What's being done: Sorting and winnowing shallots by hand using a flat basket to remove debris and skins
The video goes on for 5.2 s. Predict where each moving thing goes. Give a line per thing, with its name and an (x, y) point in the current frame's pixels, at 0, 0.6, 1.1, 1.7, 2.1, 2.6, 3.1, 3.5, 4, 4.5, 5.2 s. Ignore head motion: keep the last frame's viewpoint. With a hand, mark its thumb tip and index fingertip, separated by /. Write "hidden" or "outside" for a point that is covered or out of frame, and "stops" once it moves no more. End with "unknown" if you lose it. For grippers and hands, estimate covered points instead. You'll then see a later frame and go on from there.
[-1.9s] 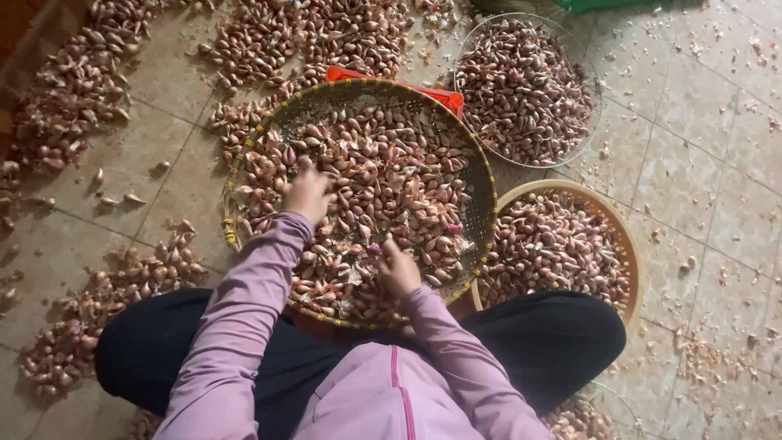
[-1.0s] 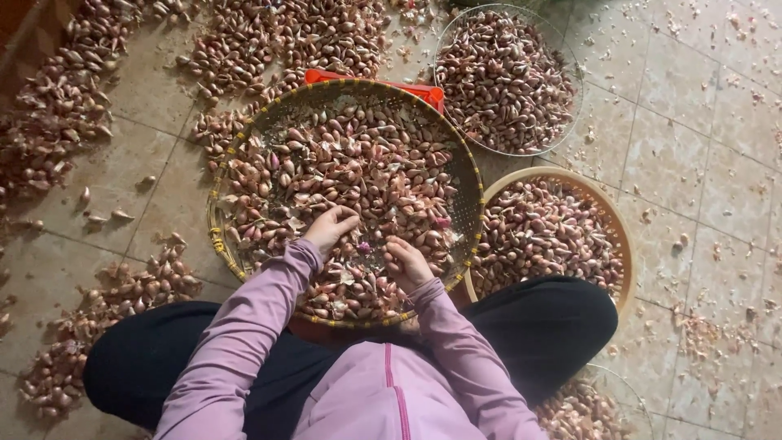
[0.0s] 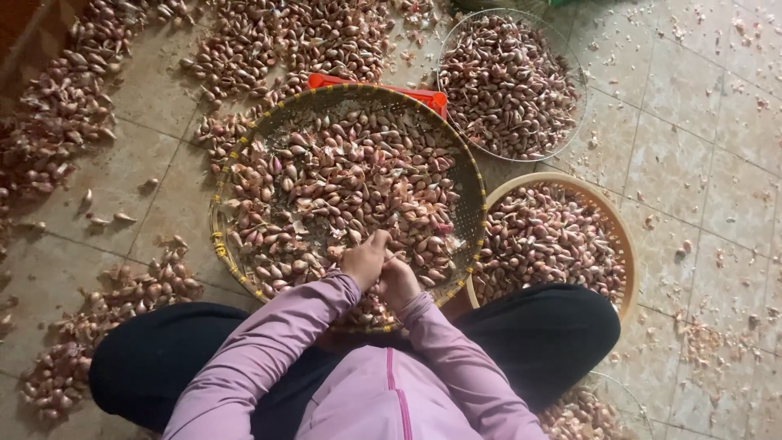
left hand: (385, 253)/(387, 247) (329, 212)/(330, 210) (351, 217)/(356, 209) (366, 250)/(371, 238) (344, 246)/(347, 239) (365, 232)/(374, 229) (350, 217)/(351, 211) (314, 199)/(311, 183) (346, 250)/(347, 240) (379, 256)/(371, 262) (362, 251)/(367, 248)
right hand: (379, 261)/(375, 253) (385, 248)/(375, 250) (376, 257)/(381, 258) (389, 256)/(383, 257) (398, 248)/(395, 254) (396, 252)/(394, 260) (395, 251)/(391, 258) (516, 247)/(509, 251) (427, 244)/(424, 233) (375, 264)/(373, 248) (385, 257)/(391, 232)

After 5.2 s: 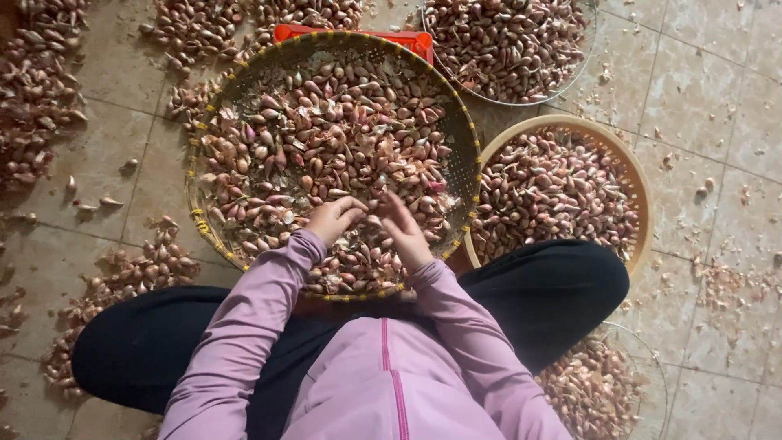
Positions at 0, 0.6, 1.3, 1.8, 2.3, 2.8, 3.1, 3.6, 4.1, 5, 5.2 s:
left hand: (359, 216)/(364, 212) (335, 264)/(342, 260) (271, 186)/(273, 172) (284, 190)/(270, 169) (298, 246)/(291, 235) (346, 224)/(344, 223) (368, 238)/(373, 230) (406, 192)/(412, 188) (388, 246)/(379, 244) (369, 163)/(377, 158) (409, 152)/(421, 136)
right hand: (383, 222)/(387, 194) (408, 209)/(403, 208) (338, 268)/(333, 265) (374, 222)/(366, 211) (406, 169)/(404, 157) (342, 244)/(341, 213) (362, 248)/(360, 233) (383, 244)/(381, 242) (386, 243)/(386, 247) (424, 227)/(417, 221) (411, 243)/(416, 210)

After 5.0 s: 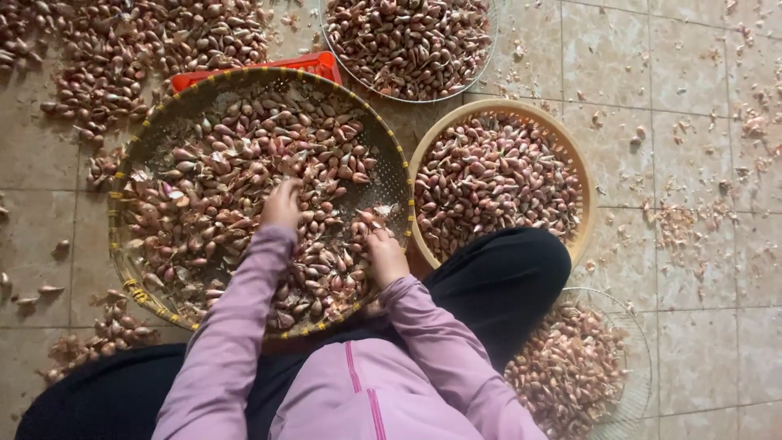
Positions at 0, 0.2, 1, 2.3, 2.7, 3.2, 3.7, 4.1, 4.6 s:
left hand: (301, 193)/(309, 186) (343, 172)/(351, 154) (239, 214)/(226, 209) (291, 276)/(300, 249) (263, 203)/(249, 193) (262, 196)/(265, 183) (317, 198)/(313, 192) (253, 144)/(237, 123) (317, 258)/(320, 223)
right hand: (371, 244)/(364, 239) (365, 261)/(363, 228) (338, 242)/(342, 237) (354, 231)/(365, 203) (294, 254)/(298, 239) (322, 180)/(323, 168) (322, 188)/(317, 180) (335, 202)/(338, 198) (451, 176)/(439, 176)

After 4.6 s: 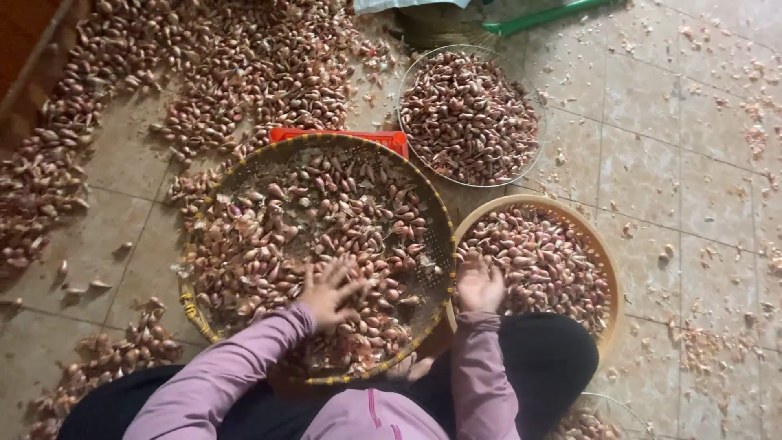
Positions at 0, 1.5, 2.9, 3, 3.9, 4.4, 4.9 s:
left hand: (356, 314)/(365, 281) (333, 252)/(331, 241) (279, 260)/(283, 249) (279, 249)/(280, 237) (292, 262)/(295, 254) (307, 275)/(309, 260) (312, 273)/(314, 265)
right hand: (492, 256)/(481, 255) (373, 272)/(370, 264) (359, 275)/(355, 265) (346, 256)/(343, 250) (389, 270)/(382, 263) (343, 309)/(338, 301) (327, 305)/(325, 295)

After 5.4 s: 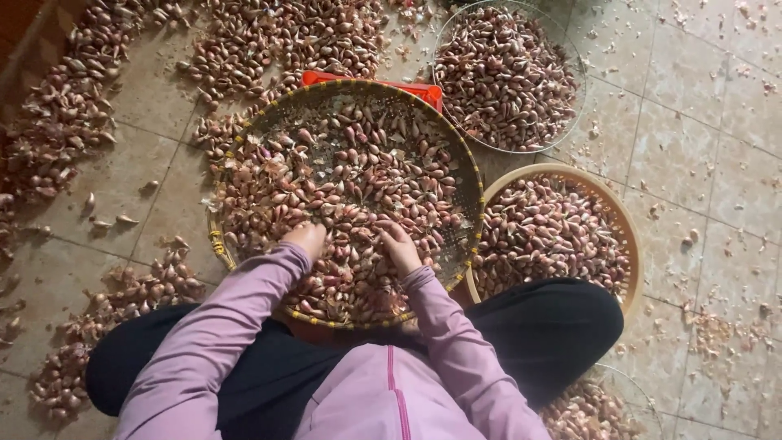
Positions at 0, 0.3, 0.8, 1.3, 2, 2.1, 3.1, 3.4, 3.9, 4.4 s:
left hand: (316, 246)/(315, 240) (319, 226)/(325, 223) (335, 207)/(329, 223) (270, 187)/(281, 219) (381, 221)/(383, 222) (350, 208)/(349, 198) (372, 210)/(375, 212) (307, 184)/(305, 174) (203, 174)/(217, 205) (199, 193)/(202, 208)
right hand: (382, 236)/(376, 223) (384, 228)/(374, 226) (355, 256)/(352, 247) (374, 222)/(375, 219) (405, 240)/(397, 244) (409, 239)/(404, 243) (424, 240)/(422, 228) (459, 241)/(473, 227) (484, 236)/(475, 233) (464, 227)/(475, 217)

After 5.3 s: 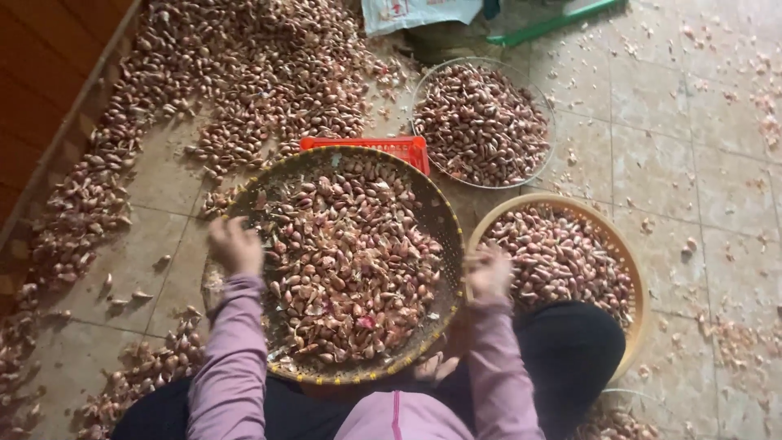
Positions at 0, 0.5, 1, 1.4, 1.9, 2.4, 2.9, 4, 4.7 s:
left hand: (247, 227)/(239, 219) (376, 218)/(372, 201) (345, 321)/(353, 285) (341, 238)/(329, 235) (359, 237)/(358, 225) (353, 269)/(359, 258) (363, 314)/(354, 302) (345, 291)/(345, 286) (342, 274)/(341, 273)
right hand: (485, 250)/(491, 248) (393, 286)/(413, 247) (351, 287)/(348, 259) (370, 273)/(357, 261) (360, 282)/(358, 257) (373, 261)/(372, 250) (358, 322)/(361, 306) (511, 270)/(500, 266) (374, 301)/(369, 286)

